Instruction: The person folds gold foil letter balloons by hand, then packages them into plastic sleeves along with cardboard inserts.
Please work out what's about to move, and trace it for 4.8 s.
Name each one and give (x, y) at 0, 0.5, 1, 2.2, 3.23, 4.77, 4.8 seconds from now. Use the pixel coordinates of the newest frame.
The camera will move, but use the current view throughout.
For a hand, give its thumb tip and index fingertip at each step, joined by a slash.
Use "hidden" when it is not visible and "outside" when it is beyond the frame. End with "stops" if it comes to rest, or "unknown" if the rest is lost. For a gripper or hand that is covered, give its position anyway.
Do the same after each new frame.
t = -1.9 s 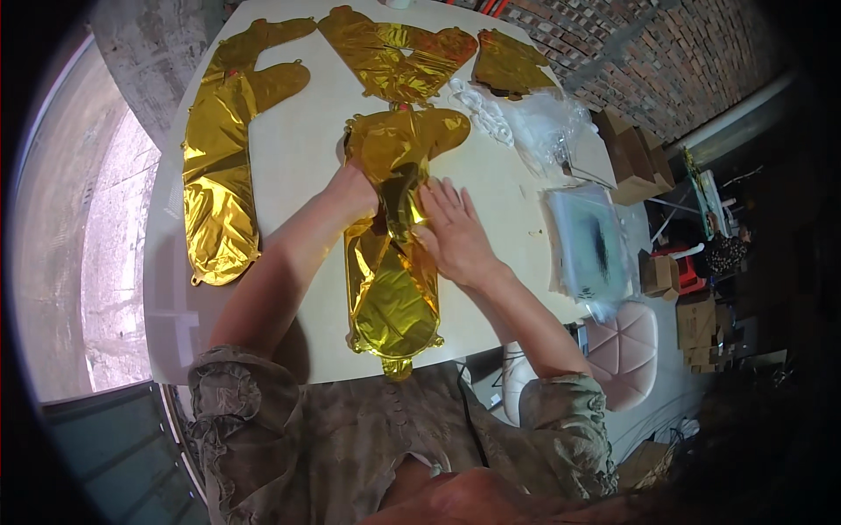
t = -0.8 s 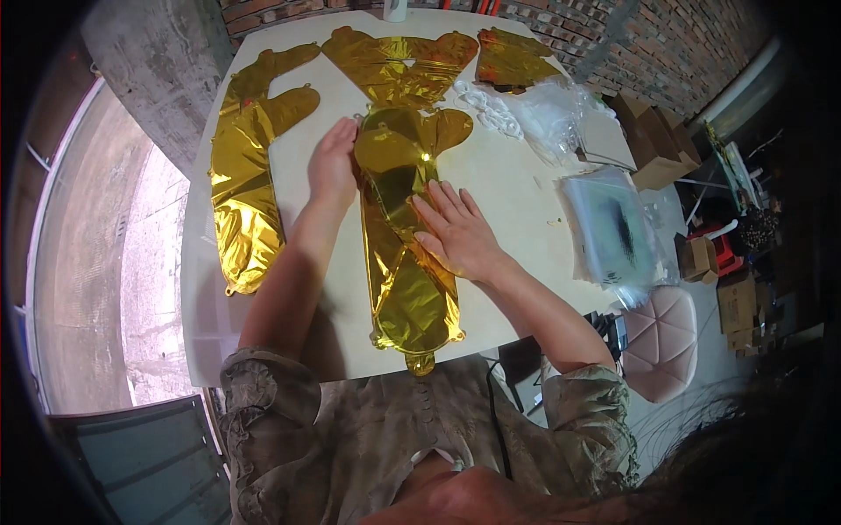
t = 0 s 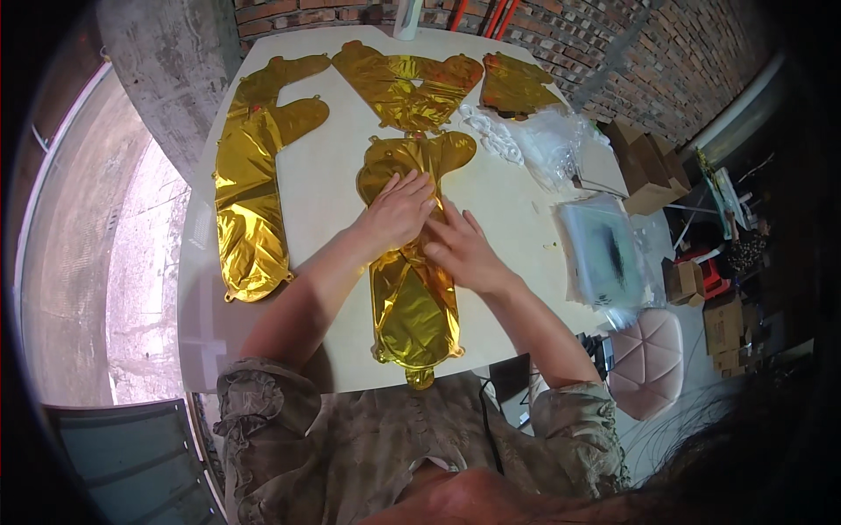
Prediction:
left hand: (429, 202)/(428, 183) (429, 211)/(428, 193) (432, 210)/(429, 188) (361, 154)/(355, 143) (387, 168)/(377, 138) (376, 151)/(376, 148) (375, 153)/(375, 150)
right hand: (432, 245)/(429, 213) (426, 175)/(425, 172) (432, 178)/(431, 156) (421, 187)/(428, 157) (406, 196)/(416, 164) unknown

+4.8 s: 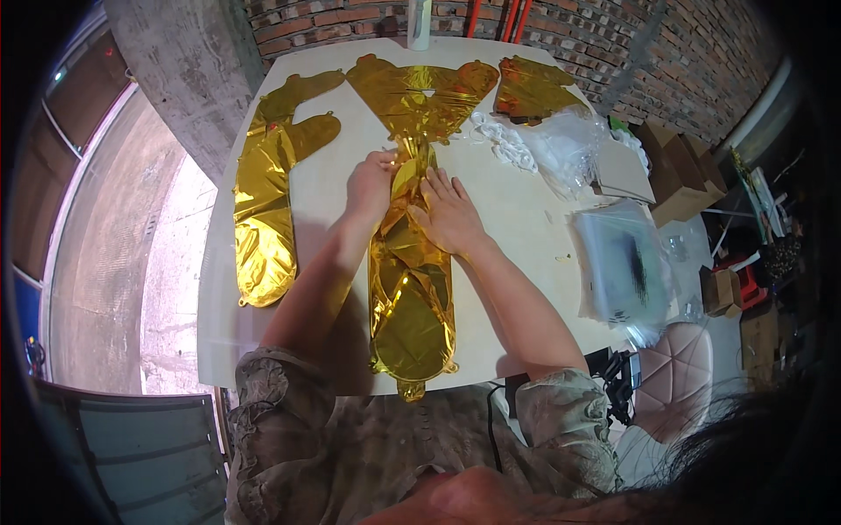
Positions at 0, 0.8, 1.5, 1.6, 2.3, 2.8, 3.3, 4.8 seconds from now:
left hand: (388, 164)/(390, 161) (403, 157)/(407, 156) (381, 183)/(363, 177) (390, 171)/(380, 172) (387, 179)/(368, 158) (385, 206)/(372, 167) (372, 163)/(372, 166) (390, 216)/(400, 196)

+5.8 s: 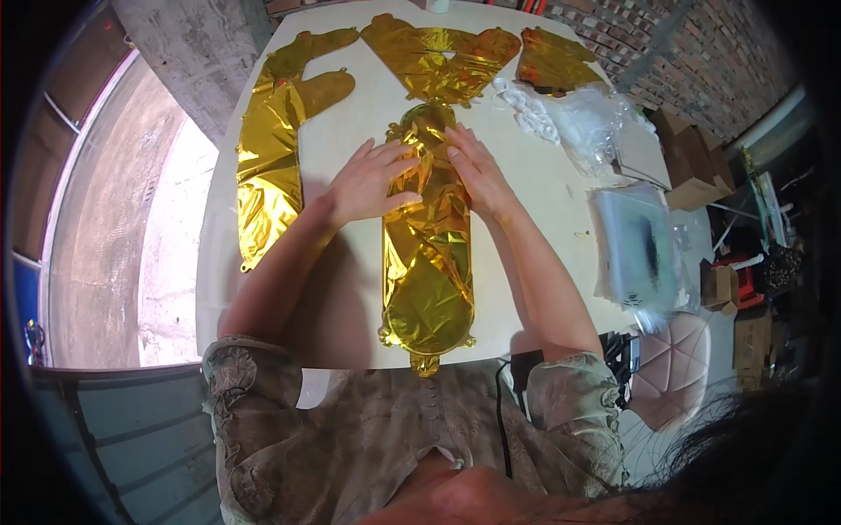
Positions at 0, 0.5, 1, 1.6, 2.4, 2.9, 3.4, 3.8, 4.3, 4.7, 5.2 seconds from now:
left hand: (415, 199)/(415, 159) (419, 195)/(423, 156) (419, 197)/(422, 163) (419, 199)/(421, 166) (418, 201)/(422, 167) (413, 178)/(417, 147) (411, 171)/(421, 146) stops
right hand: (450, 154)/(451, 131) (446, 265)/(440, 219) (451, 192)/(443, 166) (458, 146)/(454, 140) (434, 177)/(429, 146) (434, 180)/(438, 155) (436, 165)/(436, 141) (429, 228)/(419, 189) (431, 261)/(413, 214) (448, 245)/(446, 196) (434, 216)/(420, 169)

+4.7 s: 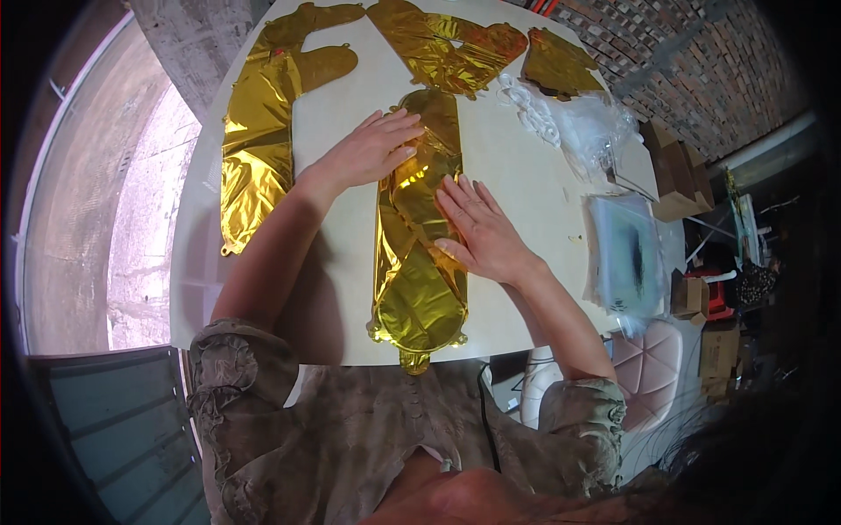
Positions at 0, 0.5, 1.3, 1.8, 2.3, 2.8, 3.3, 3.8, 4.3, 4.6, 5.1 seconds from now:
gold foil letter balloon: (419, 223) (420, 225) (417, 227) (419, 226) (420, 225) (418, 228) (439, 157) (430, 154) stops
left hand: (407, 154)/(419, 131) (403, 156)/(415, 137) (421, 147)/(435, 137) (423, 147)/(436, 135) (428, 148)/(438, 136) (425, 151)/(438, 137) (429, 148)/(443, 125) (417, 137)/(421, 122) (390, 179)/(378, 183) (388, 194)/(371, 197) (387, 191)/(374, 195)
right hand: (441, 239)/(444, 189) (430, 208)/(419, 158) unknown

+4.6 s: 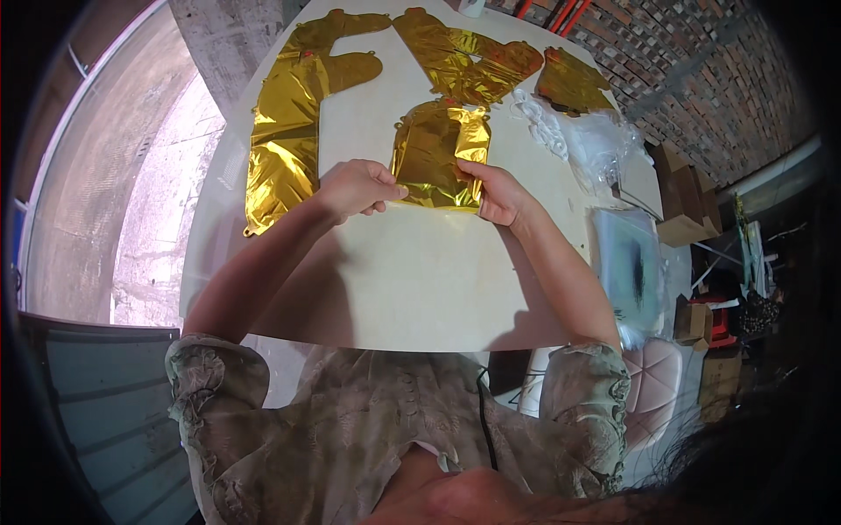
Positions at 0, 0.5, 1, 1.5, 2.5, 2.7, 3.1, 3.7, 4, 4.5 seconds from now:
left hand: (403, 192)/(387, 195) (403, 189)/(390, 193) (404, 185)/(391, 188) (399, 190)/(385, 177) (438, 220)/(449, 180) (440, 225)/(449, 183) unknown
right hand: (460, 161)/(441, 167) (468, 162)/(458, 166) (465, 195)/(473, 179) (466, 198)/(474, 184) (471, 193)/(483, 177) (473, 165)/(490, 147) (462, 145)/(469, 141) (454, 162)/(452, 136) (442, 184)/(441, 148) (449, 221)/(452, 170)

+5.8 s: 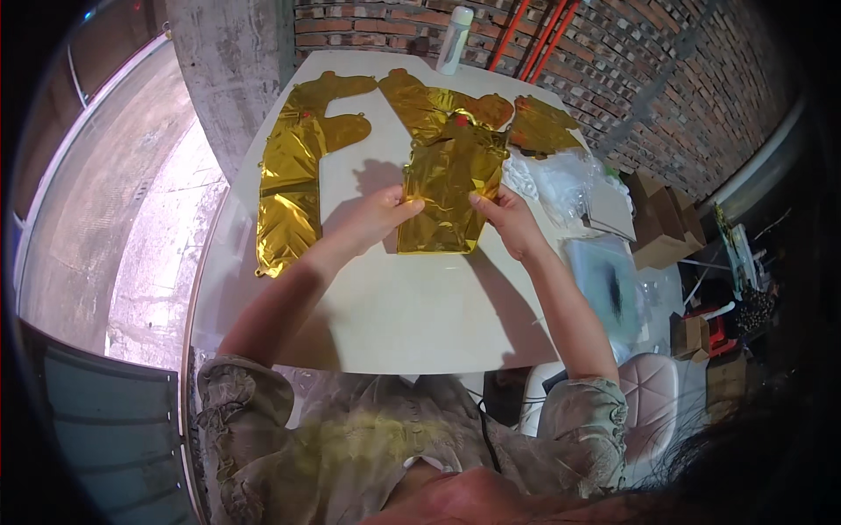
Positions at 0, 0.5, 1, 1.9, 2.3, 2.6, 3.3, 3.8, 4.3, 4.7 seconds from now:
gold foil letter balloon: (448, 190) (445, 265) (445, 286) stops
left hand: (423, 206)/(427, 200) (415, 263)/(423, 263) (395, 324)/(407, 292) (425, 371)/(448, 329) (435, 370)/(456, 326) (434, 370)/(456, 326) (436, 370)/(459, 324) (441, 298)/(459, 262) (435, 286)/(448, 254) (408, 277)/(397, 288)
right hand: (471, 197)/(465, 188) (462, 251)/(456, 258) (500, 293)/(505, 269) (471, 290)/(483, 281) (475, 283)/(485, 275) (482, 276)/(491, 267) (451, 324)/(450, 266) (450, 331)/(450, 264) (454, 358)/(437, 309) (450, 326)/(451, 269)

